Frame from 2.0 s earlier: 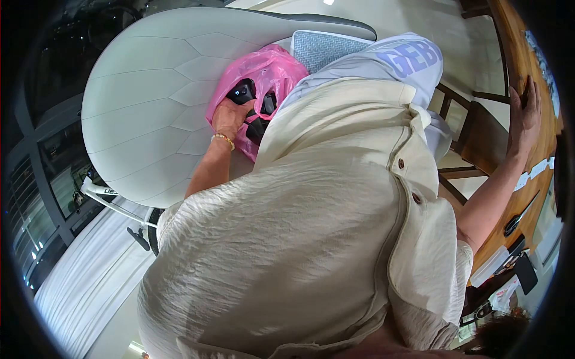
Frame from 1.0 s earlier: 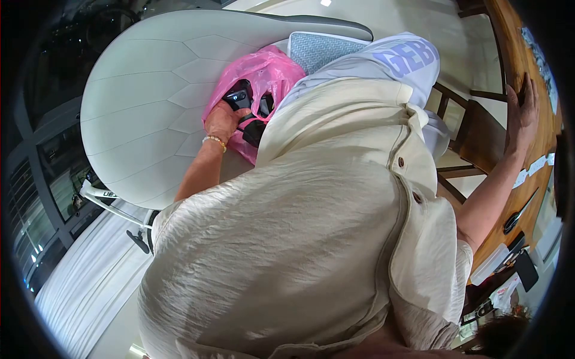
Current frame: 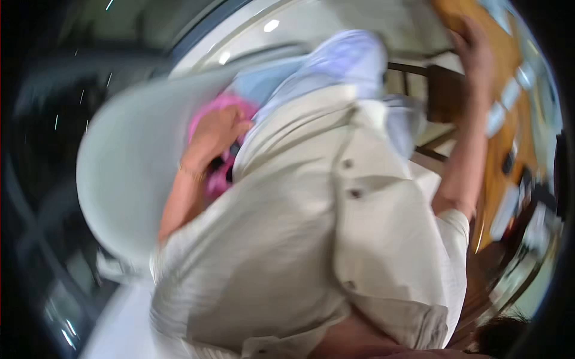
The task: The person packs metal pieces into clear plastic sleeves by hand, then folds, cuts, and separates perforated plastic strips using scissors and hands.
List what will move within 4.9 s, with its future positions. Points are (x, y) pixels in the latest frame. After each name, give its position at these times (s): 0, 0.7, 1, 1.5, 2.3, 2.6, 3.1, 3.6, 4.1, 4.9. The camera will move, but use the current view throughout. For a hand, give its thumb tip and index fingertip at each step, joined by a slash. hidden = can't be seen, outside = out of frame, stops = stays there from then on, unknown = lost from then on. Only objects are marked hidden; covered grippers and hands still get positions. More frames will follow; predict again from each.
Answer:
light blue dotted plastic strip: (510, 93) (490, 124) (506, 107) (490, 76) (419, 55) (437, 108) (443, 119) (438, 75) (431, 77) (439, 112)
left hand: (249, 125)/(239, 120) (477, 116)/(470, 119) (508, 126)/(497, 147) (464, 91)/(445, 108) (342, 71)/(328, 87) (434, 87)/(435, 106) (459, 108)/(449, 144) (420, 91)/(400, 98) (362, 42)/(357, 60) (456, 114)/(447, 136)
right hand: (454, 31)/(460, 20) (473, 152)/(465, 141) (483, 140)/(475, 131) (507, 119)/(493, 97) (451, 60)/(439, 60) (433, 125)/(422, 125) (422, 132)/(414, 139) (443, 122)/(427, 115) (445, 89)/(435, 95) (419, 123)/(409, 125)

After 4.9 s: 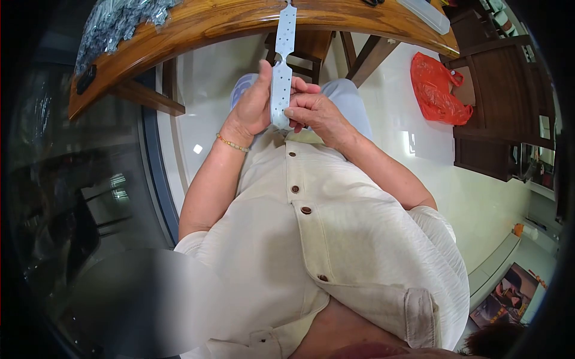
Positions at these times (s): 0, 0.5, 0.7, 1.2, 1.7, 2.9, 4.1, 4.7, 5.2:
light blue dotted plastic strip: (281, 84) (228, 115) (234, 89) (273, 87) (274, 89) (242, 80) (286, 73) (267, 83) (280, 81)
left hand: (283, 70)/(303, 86) (237, 178)/(235, 184) (216, 171)/(226, 178) (275, 75)/(294, 84) (281, 84)/(295, 90) (245, 154)/(243, 167) (282, 61)/(307, 77) (281, 92)/(286, 114) (294, 89)/(300, 106)
right hand: (286, 110)/(288, 120) (239, 61)/(239, 72) (241, 69)/(247, 80) (279, 108)/(281, 117) (277, 112)/(280, 121) (254, 33)/(254, 44) (289, 95)/(293, 103) (316, 99)/(308, 101) (286, 80)/(277, 92)

